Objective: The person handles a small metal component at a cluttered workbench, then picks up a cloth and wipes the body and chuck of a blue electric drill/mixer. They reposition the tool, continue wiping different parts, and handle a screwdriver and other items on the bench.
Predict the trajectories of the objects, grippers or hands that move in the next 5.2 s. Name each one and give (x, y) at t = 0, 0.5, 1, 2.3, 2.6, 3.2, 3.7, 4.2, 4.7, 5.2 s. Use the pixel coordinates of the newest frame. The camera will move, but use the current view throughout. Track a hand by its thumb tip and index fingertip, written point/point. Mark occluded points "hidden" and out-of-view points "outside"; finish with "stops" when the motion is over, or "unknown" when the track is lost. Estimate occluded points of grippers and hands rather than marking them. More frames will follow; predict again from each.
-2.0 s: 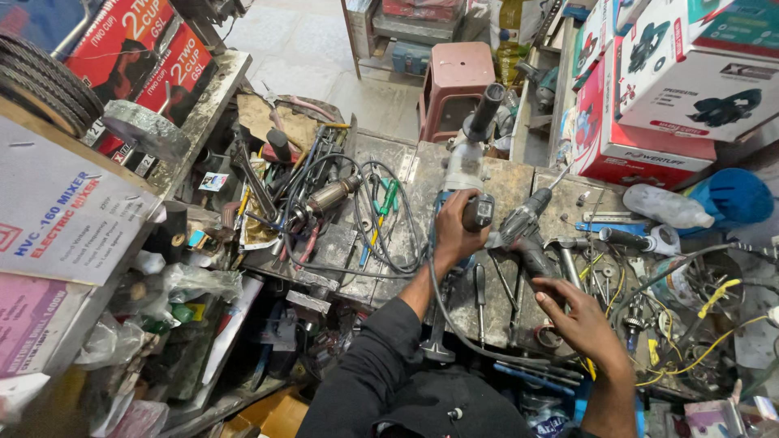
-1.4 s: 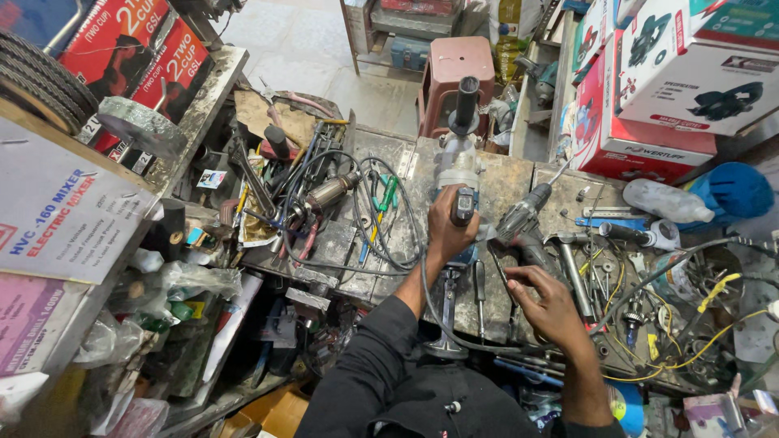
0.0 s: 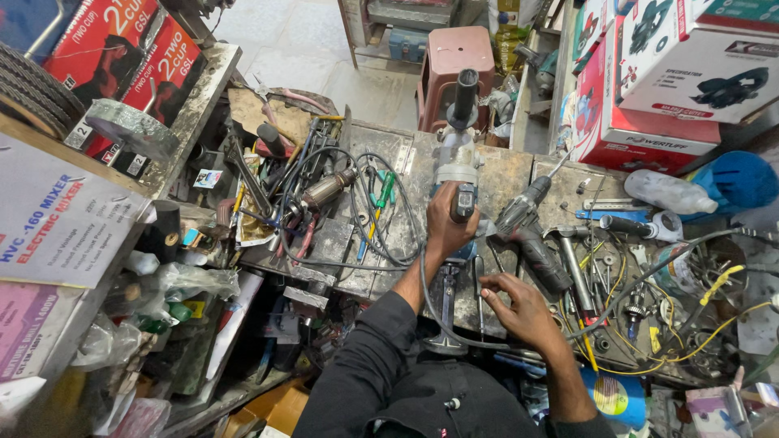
left hand: (474, 205)/(468, 188) (475, 207)/(469, 190) (477, 209)/(469, 188) (475, 207)/(469, 187) (475, 206)/(468, 187) (478, 204)/(469, 191) (459, 206)/(455, 189) (488, 211)/(480, 189) (458, 203)/(454, 193) (458, 205)/(454, 188)
right hand: (483, 294)/(483, 282) (480, 296)/(480, 284) (481, 298)/(481, 286) (479, 299)/(479, 287) (478, 299)/(477, 288) (479, 298)/(478, 288) (476, 300)/(475, 290) (487, 297)/(486, 286) (476, 273)/(480, 243) (458, 274)/(471, 238)

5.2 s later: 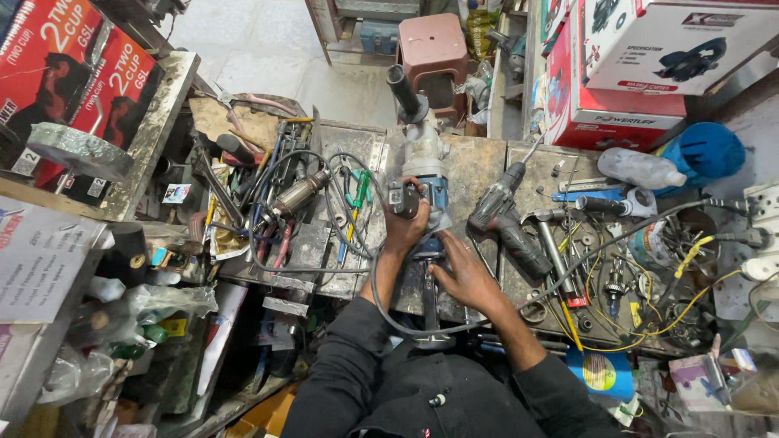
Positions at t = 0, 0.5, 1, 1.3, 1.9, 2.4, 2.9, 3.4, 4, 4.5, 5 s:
gray cloth rag: (437, 221) (426, 218) (418, 216) stops
left hand: (425, 200)/(418, 184) (413, 196)/(405, 185) (405, 196)/(396, 178) (403, 195)/(395, 185) (401, 196)/(394, 185) (403, 194)/(393, 177) (401, 196)/(393, 178) stops
right hand: (431, 269)/(441, 232) (430, 273)/(431, 233) (425, 269)/(424, 231) stops

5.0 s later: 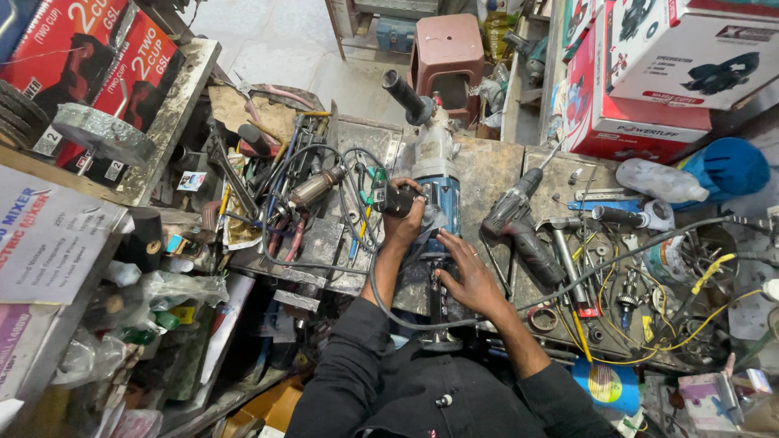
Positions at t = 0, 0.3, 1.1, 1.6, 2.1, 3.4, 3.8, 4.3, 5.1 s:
right hand: (437, 274)/(439, 235) (435, 275)/(437, 236) (434, 273)/(433, 242) (455, 249)/(458, 220) (448, 226)/(470, 179) (413, 250)/(437, 209) (412, 250)/(438, 203) (414, 250)/(439, 214) (413, 250)/(438, 204)

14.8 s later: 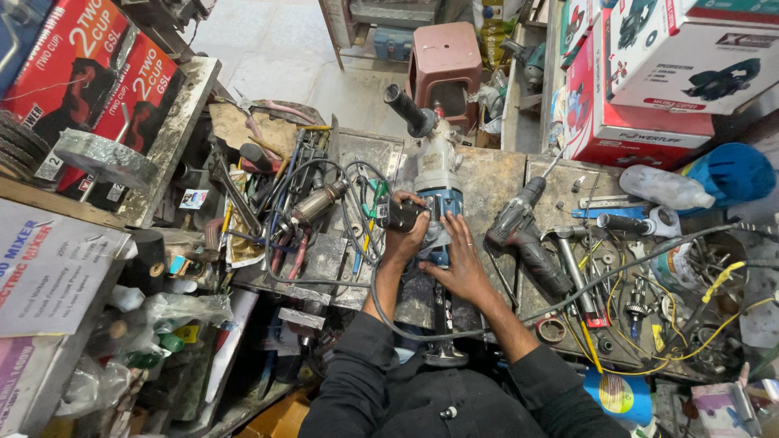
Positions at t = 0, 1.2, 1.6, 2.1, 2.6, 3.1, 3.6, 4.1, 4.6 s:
gray cloth rag: (436, 235) (434, 234) (435, 232) (436, 236) (432, 267) (525, 290) (515, 299) (504, 308) (495, 316)
left hand: (426, 214)/(417, 203) (424, 213)/(414, 193) (426, 211)/(416, 191) (426, 212)/(412, 190) (423, 265)/(405, 245) (517, 351)/(517, 294) (502, 386)/(512, 324) (519, 309)/(522, 305) (531, 316)/(525, 287)
right hand: (421, 269)/(444, 217) (418, 268)/(442, 216) (420, 265)/(443, 215) (421, 268)/(444, 218) (458, 287)/(453, 253) (548, 279)/(524, 263) (487, 313)/(485, 319) (533, 313)/(498, 298) (535, 332)/(483, 312)

